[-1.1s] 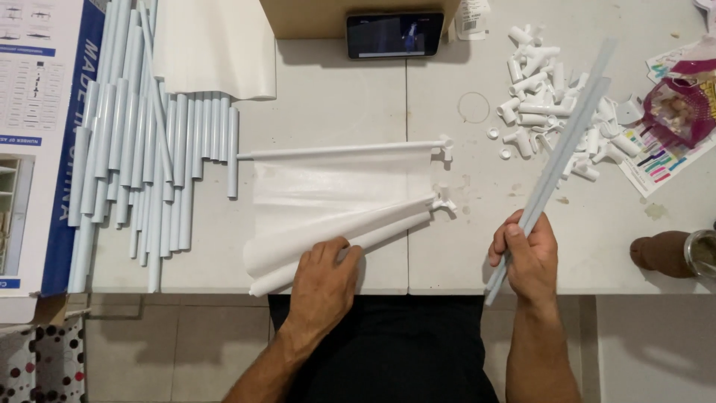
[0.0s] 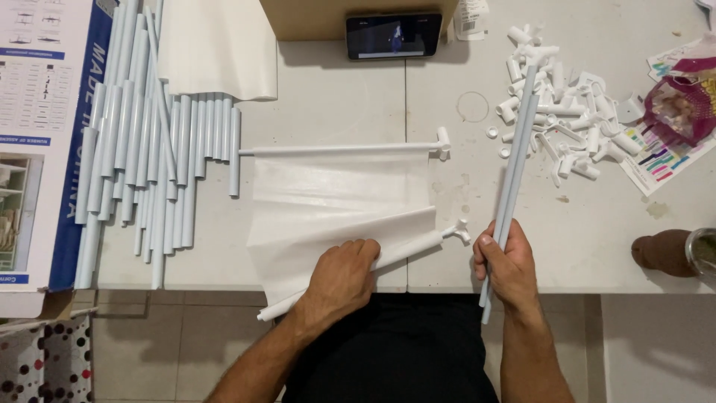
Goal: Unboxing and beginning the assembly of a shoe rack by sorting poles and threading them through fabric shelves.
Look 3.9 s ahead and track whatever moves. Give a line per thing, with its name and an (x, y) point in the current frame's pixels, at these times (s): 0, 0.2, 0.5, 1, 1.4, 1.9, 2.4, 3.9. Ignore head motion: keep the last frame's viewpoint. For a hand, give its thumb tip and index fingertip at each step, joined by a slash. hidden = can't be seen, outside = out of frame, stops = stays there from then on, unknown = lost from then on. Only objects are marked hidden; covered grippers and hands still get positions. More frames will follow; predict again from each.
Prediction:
white fabric shelf with two poles and connectors: (343, 218) (347, 222) (360, 223) (381, 218) (399, 220) (409, 222) (384, 222) (378, 218)
pair of light blue poles: (509, 190) (507, 195) (481, 208) (497, 192) (523, 186) (515, 169) (490, 136) (525, 160)
left hand: (365, 271)/(371, 262) (371, 269)/(378, 250) (387, 276)/(387, 249) (437, 266)/(441, 233) (394, 228)/(393, 199) (312, 228)/(320, 216) (297, 246)/(288, 230) (295, 194)/(287, 186)
right hand: (484, 235)/(486, 234) (479, 237)/(484, 240) (455, 244)/(460, 253) (450, 244)/(467, 229) (478, 226)/(496, 219) (483, 208)/(499, 188) (477, 187)/(502, 169) (523, 197)/(540, 198)

